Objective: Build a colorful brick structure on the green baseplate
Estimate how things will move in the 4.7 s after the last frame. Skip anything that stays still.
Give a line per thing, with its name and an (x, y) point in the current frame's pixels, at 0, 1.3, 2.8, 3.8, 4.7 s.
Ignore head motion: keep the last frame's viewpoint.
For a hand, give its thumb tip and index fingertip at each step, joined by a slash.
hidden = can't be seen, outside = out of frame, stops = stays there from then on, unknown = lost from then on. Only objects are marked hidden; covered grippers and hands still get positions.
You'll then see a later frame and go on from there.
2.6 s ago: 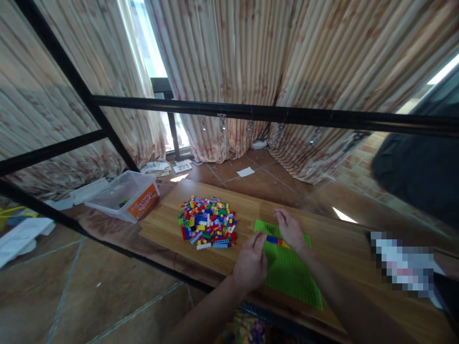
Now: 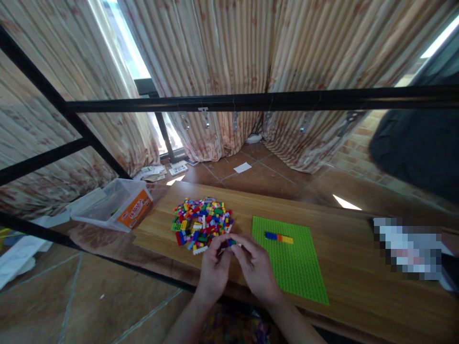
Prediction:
blue brick: (228, 244) (229, 251) (255, 282) (264, 247) (265, 239)
dark green brick: (232, 244) (232, 254) (259, 279) (292, 244) (289, 246)
left hand: (234, 247)/(234, 237) (233, 254)/(230, 245) (261, 289)/(260, 281) (262, 250)/(265, 237) (261, 247)/(265, 233)
right hand: (235, 249)/(228, 237) (236, 248)/(231, 247) (259, 281)/(255, 279) (293, 248)/(296, 243) (290, 249)/(295, 245)

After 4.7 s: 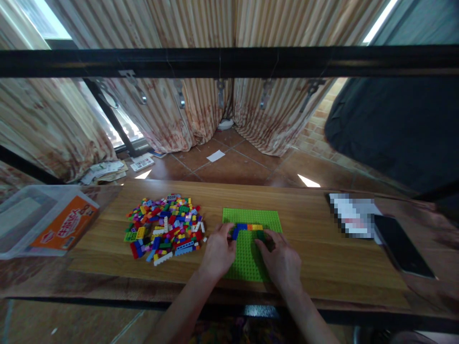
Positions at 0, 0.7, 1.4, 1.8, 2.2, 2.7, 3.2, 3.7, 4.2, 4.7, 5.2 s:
blue brick: (235, 234) (239, 233) (234, 235) (222, 244) (236, 250) (267, 247) (297, 244) stops
dark green brick: (260, 235) (248, 236) (258, 235) (241, 234) (240, 235) (240, 235) (241, 236) (239, 235) stops
left hand: (231, 242)/(236, 227) (236, 241)/(238, 221) (234, 241)/(231, 221) (220, 250)/(219, 233) (234, 257)/(232, 237) (237, 243)/(233, 221) (239, 244)/(235, 222) (238, 244)/(236, 224) (234, 238)/(232, 219) stops
right hand: (260, 239)/(265, 233) (247, 238)/(243, 232) (260, 240)/(259, 231) (239, 237)/(243, 229) (242, 247)/(244, 237) (296, 241)/(295, 238) (251, 243)/(246, 236) (246, 239)/(243, 232) (244, 240)/(239, 234) (246, 243)/(238, 235) (247, 246)/(237, 235)

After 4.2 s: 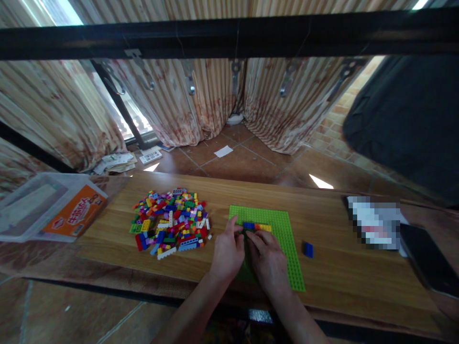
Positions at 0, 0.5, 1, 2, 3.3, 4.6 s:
blue brick: (308, 249) (308, 249) (308, 249) (308, 247) (269, 236) hidden
left hand: (240, 237)/(238, 217) (241, 234)/(240, 216) (239, 233)/(239, 217) (244, 230)/(240, 213) (262, 251)/(266, 236) (260, 250)/(269, 236)
right hand: (251, 240)/(245, 233) (252, 243)/(244, 234) (253, 247)/(242, 235) (309, 253)/(307, 237) (277, 239)/(273, 233) (276, 248)/(265, 236)

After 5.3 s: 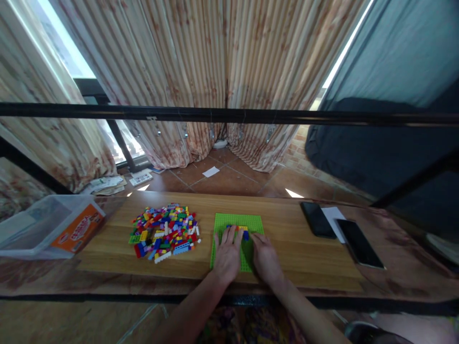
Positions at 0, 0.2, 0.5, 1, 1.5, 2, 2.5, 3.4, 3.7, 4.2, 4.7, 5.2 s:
gray brick: hidden hidden hidden hidden hidden hidden hidden (198, 253) (219, 267) (233, 248) (229, 244) (230, 244)
left hand: (234, 249)/(244, 231) (225, 254)/(229, 237) (210, 288)/(217, 271) (179, 269)/(183, 257) (142, 264)/(145, 255) (138, 257)/(141, 248) (163, 214)/(167, 208) (196, 249)/(200, 243) (218, 265)/(219, 255) (221, 256)/(221, 247) (223, 249)/(224, 236) (225, 249)/(226, 235)
right hand: (258, 245)/(248, 236) (261, 232)/(256, 229) (242, 211)/(241, 208) (230, 216)/(231, 208) (238, 211)/(237, 207) (232, 226)/(233, 222) (217, 255)/(216, 252) (206, 263)/(203, 249) (221, 277)/(217, 260) (234, 254)/(231, 244) (233, 250)/(231, 239) (234, 251)/(236, 243)

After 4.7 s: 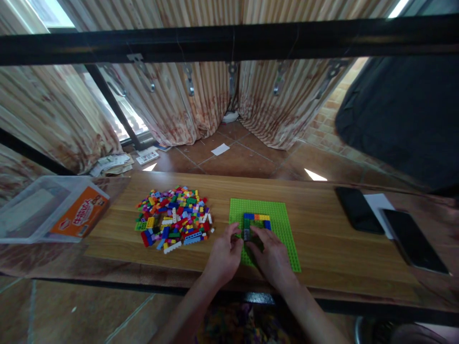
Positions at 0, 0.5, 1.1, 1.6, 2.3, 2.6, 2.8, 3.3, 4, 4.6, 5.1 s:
right hand: (251, 242)/(249, 229) (253, 243)/(254, 234) (250, 244)/(254, 237) (254, 237)/(251, 232) (254, 234)/(253, 230) (253, 235)/(254, 230) (253, 235)/(252, 230) (253, 237)/(251, 235) (252, 240)/(254, 241) (246, 242)/(251, 241) (257, 246)/(256, 242)

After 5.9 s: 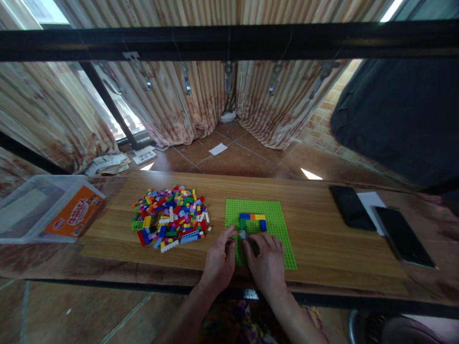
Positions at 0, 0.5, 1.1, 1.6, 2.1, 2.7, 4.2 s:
gray brick: (243, 234) (246, 234) (249, 222) (250, 222) (251, 221) hidden (247, 226)
left hand: (233, 243)/(234, 227) (233, 243)/(235, 227) (234, 243)/(236, 229) (233, 241)/(235, 226) (248, 241)/(249, 222) (249, 241)/(250, 222) (185, 278)/(192, 262)
right hand: (246, 240)/(248, 239) (251, 237)/(251, 233) (253, 223)/(252, 219) (272, 230)/(269, 225) (264, 231)/(260, 223) (260, 236)/(252, 220) (218, 256)/(212, 251)

